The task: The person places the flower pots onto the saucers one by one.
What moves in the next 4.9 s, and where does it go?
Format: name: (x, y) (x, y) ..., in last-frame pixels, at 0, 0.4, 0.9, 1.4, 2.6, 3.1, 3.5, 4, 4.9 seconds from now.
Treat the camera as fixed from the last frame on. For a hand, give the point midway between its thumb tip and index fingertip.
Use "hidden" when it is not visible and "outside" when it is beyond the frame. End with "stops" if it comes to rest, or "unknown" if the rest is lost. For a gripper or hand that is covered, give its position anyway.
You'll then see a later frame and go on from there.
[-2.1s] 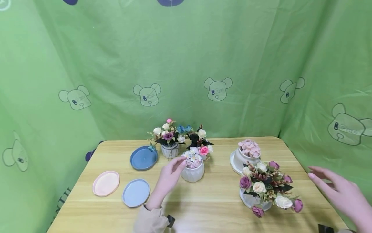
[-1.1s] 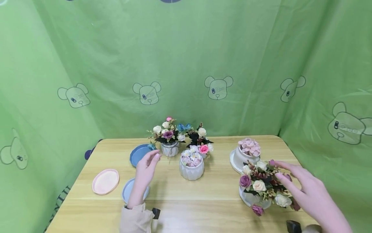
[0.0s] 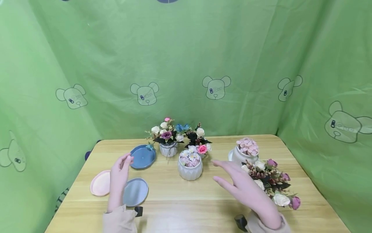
right hand: (221, 167) (208, 159) (208, 149) (213, 145) (205, 160) (202, 159) (201, 159) (201, 158) (198, 160)

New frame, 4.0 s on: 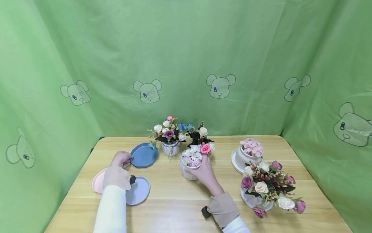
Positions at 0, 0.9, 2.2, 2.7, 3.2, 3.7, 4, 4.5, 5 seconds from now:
white ribbed pot with pale lilac flowers: (192, 163) (190, 164) (161, 159) (143, 154) (138, 150) (139, 149) stops
right hand: (203, 158) (200, 159) (172, 155) (155, 150) (150, 146) (150, 145) stops

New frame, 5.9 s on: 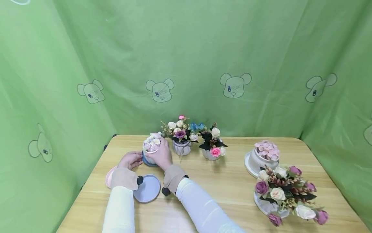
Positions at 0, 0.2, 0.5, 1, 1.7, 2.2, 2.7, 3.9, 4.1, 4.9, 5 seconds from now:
right hand: (163, 144) (163, 145) (163, 144) (163, 144) (164, 144) (165, 145) (168, 147) (180, 148) (183, 151) (197, 155) (198, 155)

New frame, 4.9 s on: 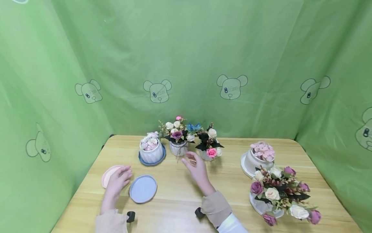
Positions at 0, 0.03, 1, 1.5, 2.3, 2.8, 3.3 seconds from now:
left hand: (140, 168) (139, 168) (118, 170) (113, 175) (115, 179) (113, 181) (113, 182)
right hand: (194, 155) (195, 155) (214, 156) (223, 154) (222, 149) stops

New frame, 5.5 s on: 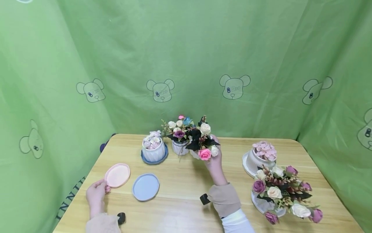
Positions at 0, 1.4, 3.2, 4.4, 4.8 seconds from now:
small pot with pink, white and blue roses: (202, 143) hidden hidden (124, 166) (121, 165)

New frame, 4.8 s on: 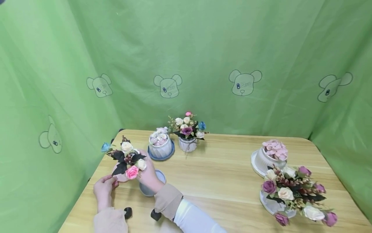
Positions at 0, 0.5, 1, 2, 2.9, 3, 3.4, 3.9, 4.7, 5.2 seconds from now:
small pot with pink, white and blue roses: (128, 161) (127, 161) (125, 158) (121, 160) (120, 163) stops
right hand: (142, 158) (141, 156) (144, 149) (137, 152) (133, 158) stops

